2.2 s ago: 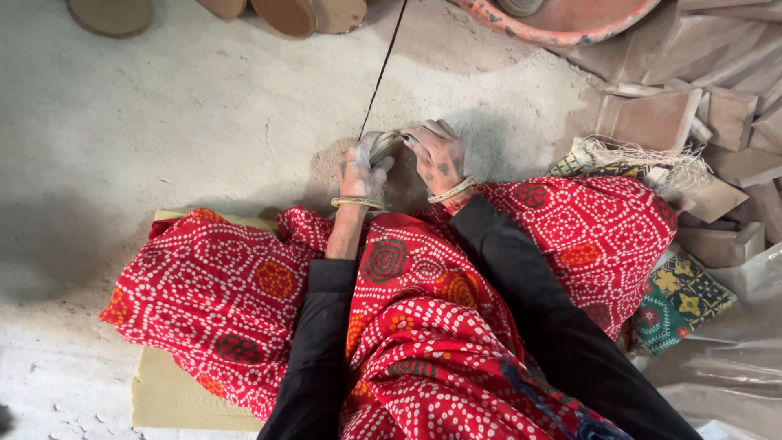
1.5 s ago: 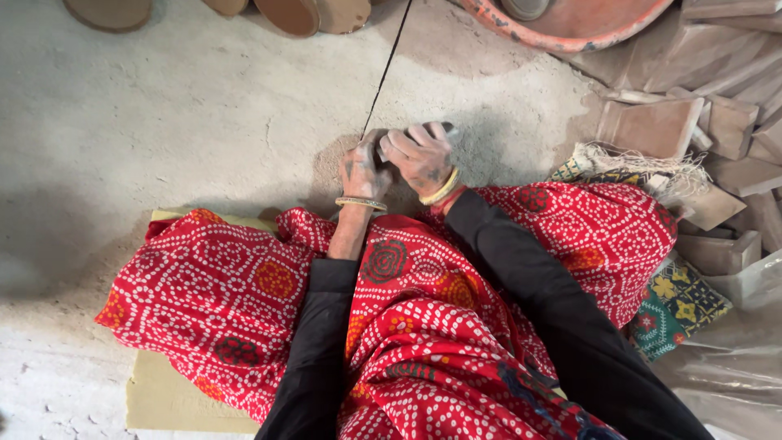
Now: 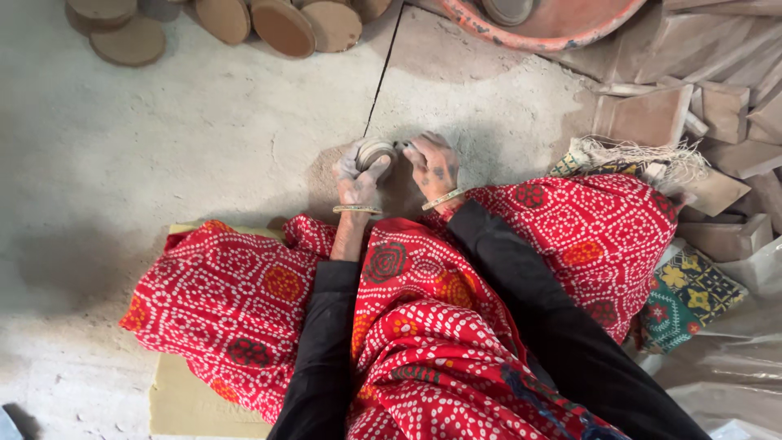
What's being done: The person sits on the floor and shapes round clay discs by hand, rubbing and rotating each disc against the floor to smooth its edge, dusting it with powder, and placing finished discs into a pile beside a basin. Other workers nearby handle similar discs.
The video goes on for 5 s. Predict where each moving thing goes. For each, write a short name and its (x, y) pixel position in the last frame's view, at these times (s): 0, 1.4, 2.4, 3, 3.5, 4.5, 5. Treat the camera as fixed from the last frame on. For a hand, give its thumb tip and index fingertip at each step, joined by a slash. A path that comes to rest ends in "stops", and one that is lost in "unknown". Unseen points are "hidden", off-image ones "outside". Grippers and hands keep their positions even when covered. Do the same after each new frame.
left hand: (387, 159)/(381, 141) (370, 165)/(367, 141) (378, 172)/(371, 152) (386, 173)/(382, 147) (387, 171)/(382, 147) (392, 178)/(374, 155) (385, 176)/(365, 156)
right hand: (407, 147)/(408, 138) (394, 153)/(382, 139) (401, 157)/(391, 146) (408, 149)/(407, 143) (409, 160)/(399, 148) (411, 162)/(400, 143) (397, 166)/(389, 143)

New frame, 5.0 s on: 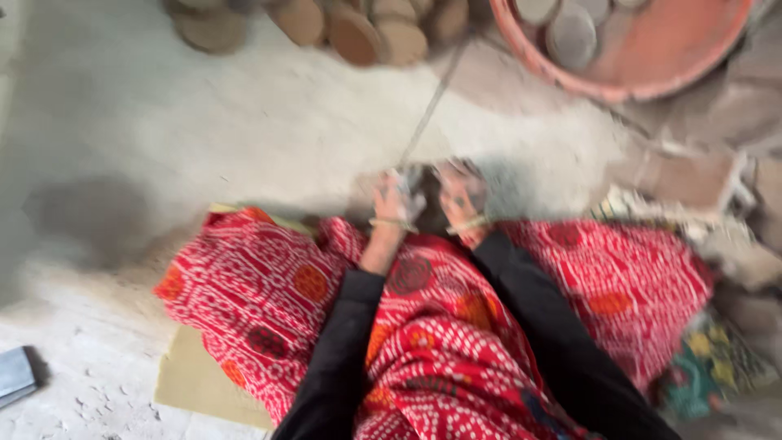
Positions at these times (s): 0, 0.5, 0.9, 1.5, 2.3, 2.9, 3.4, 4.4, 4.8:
left hand: (424, 193)/(408, 171) (421, 193)/(422, 170) (415, 192)/(412, 168) (424, 181)/(417, 159) (419, 177)/(420, 167) (403, 164)/(421, 146) (401, 162)/(424, 155) (422, 186)/(422, 174) (403, 170)/(415, 164)
right hand: (442, 187)/(438, 164) (432, 193)/(432, 175) (428, 190)/(427, 177) (447, 177)/(439, 159) (436, 188)/(432, 164) (429, 174)/(428, 159) (426, 180)/(430, 164) (429, 179)/(426, 162) (424, 187)/(424, 172)

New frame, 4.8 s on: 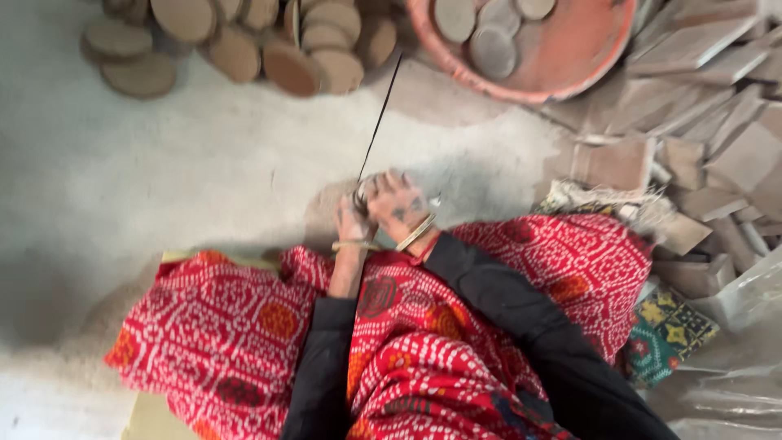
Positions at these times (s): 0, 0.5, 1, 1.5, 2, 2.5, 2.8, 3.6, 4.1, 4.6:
small stack of grey clay discs: (362, 197) (366, 192) (378, 190) (368, 196) (375, 192) (375, 194) (371, 191) (375, 199) (376, 200) (367, 202)
left hand: (359, 192)/(370, 184) (356, 188)/(373, 177) (382, 190)/(382, 173) (380, 208)/(360, 187) (381, 211)/(369, 188) (381, 202)/(372, 188) (364, 188)/(363, 183) (380, 218)/(373, 187) (384, 211)/(376, 187) (374, 217)/(367, 197)
right hand: (381, 205)/(379, 191) (383, 199)/(382, 190) (401, 188)/(394, 172) (388, 193)/(379, 180) (398, 198)/(393, 181) (396, 209)/(390, 185) (394, 210)/(394, 202) (396, 197)/(392, 186) (398, 198)/(391, 187) (384, 198)/(380, 187)

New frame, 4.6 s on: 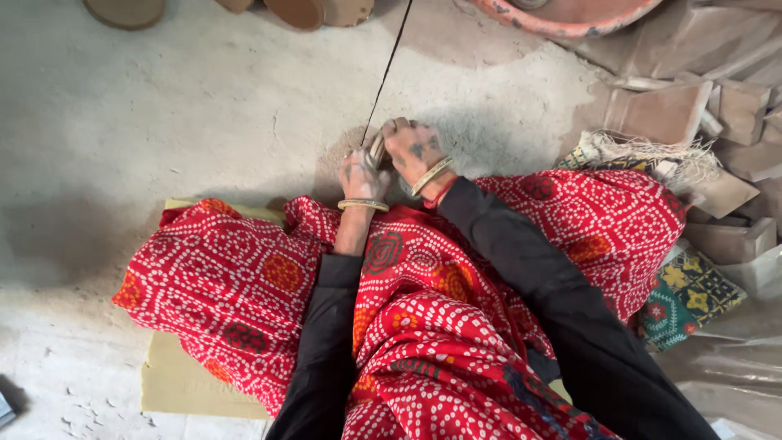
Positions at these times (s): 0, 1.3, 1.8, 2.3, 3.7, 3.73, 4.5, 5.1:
small stack of grey clay discs: (378, 148) (381, 137) (383, 139) (382, 140) (378, 139) (379, 136) (389, 121) (394, 127)
thin metal scraping blade: hidden (418, 120) (414, 130) hidden (404, 136) (404, 134) (406, 115) (418, 121)
left hand: (385, 165)/(378, 143) (395, 148)/(388, 128) (396, 150)/(388, 125) (390, 149)/(393, 127) (378, 156)/(372, 132) (379, 155)/(373, 132) (395, 137)/(386, 110) (394, 142)/(383, 114)
right hand: (395, 143)/(392, 132) (423, 130)/(424, 121) (412, 135)/(412, 126) (394, 136)/(389, 130) (406, 139)/(407, 130) (406, 137)/(407, 127) (411, 115)/(406, 106) (421, 118)/(421, 114)

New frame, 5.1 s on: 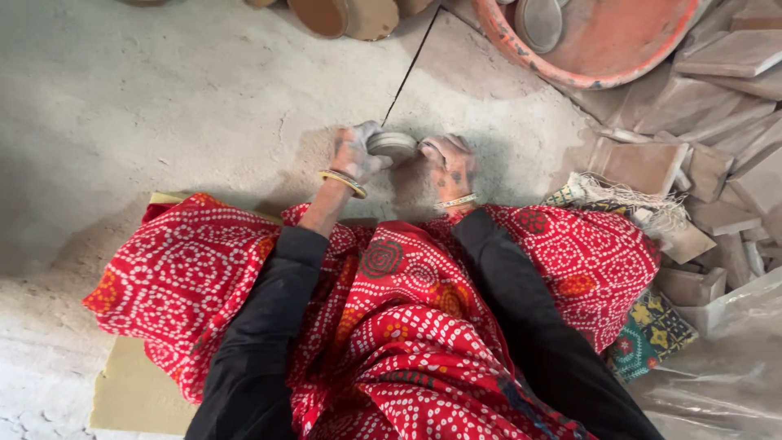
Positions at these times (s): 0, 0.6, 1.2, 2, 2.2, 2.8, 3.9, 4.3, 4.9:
thin metal scraping blade: (423, 145) (414, 141) (418, 150) hidden hidden hidden hidden (443, 141) (448, 140)
left hand: (391, 161)/(383, 132) (386, 161)/(374, 130) (390, 159)/(384, 130) (388, 156)/(392, 133) (391, 159)/(388, 135) (389, 159)/(394, 138) (386, 162)/(379, 137) (402, 156)/(396, 145) (391, 164)/(392, 144)
right hand: (426, 143)/(427, 139) (420, 144)/(419, 138) (423, 152)/(425, 144) (400, 146)/(391, 136) (408, 147)/(398, 137) (408, 154)/(397, 141) (400, 144)/(399, 137) (397, 159)/(387, 147) (403, 154)/(396, 147)

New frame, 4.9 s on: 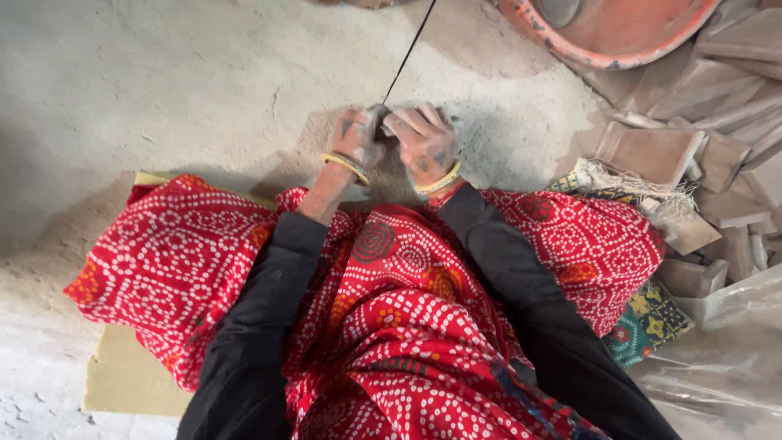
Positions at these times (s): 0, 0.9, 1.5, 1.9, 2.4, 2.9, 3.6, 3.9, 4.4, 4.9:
small stack of grey clay discs: (382, 125) (379, 114) (386, 111) (382, 104) (389, 99) (393, 101) (391, 92) (396, 95) (374, 108) (374, 109)
thin metal scraping blade: (450, 120) (450, 99) hidden hidden hidden hidden hidden hidden hidden hidden
left hand: (388, 143)/(390, 122) (398, 127)/(396, 108) (394, 127)/(400, 104) (394, 119)/(396, 108) (399, 109)/(392, 75) (396, 110)/(394, 85) (399, 103)/(397, 68) (401, 93)/(385, 67) (378, 128)/(378, 107) (381, 127)/(381, 104)
right hand: (402, 133)/(394, 125) (398, 117)/(388, 104) (400, 115)/(394, 105) (402, 117)/(394, 93) (407, 97)/(407, 93) (404, 91)/(407, 85) (398, 88)/(395, 82) (412, 88)/(405, 81) (391, 112)/(390, 105) (397, 106)/(399, 99)

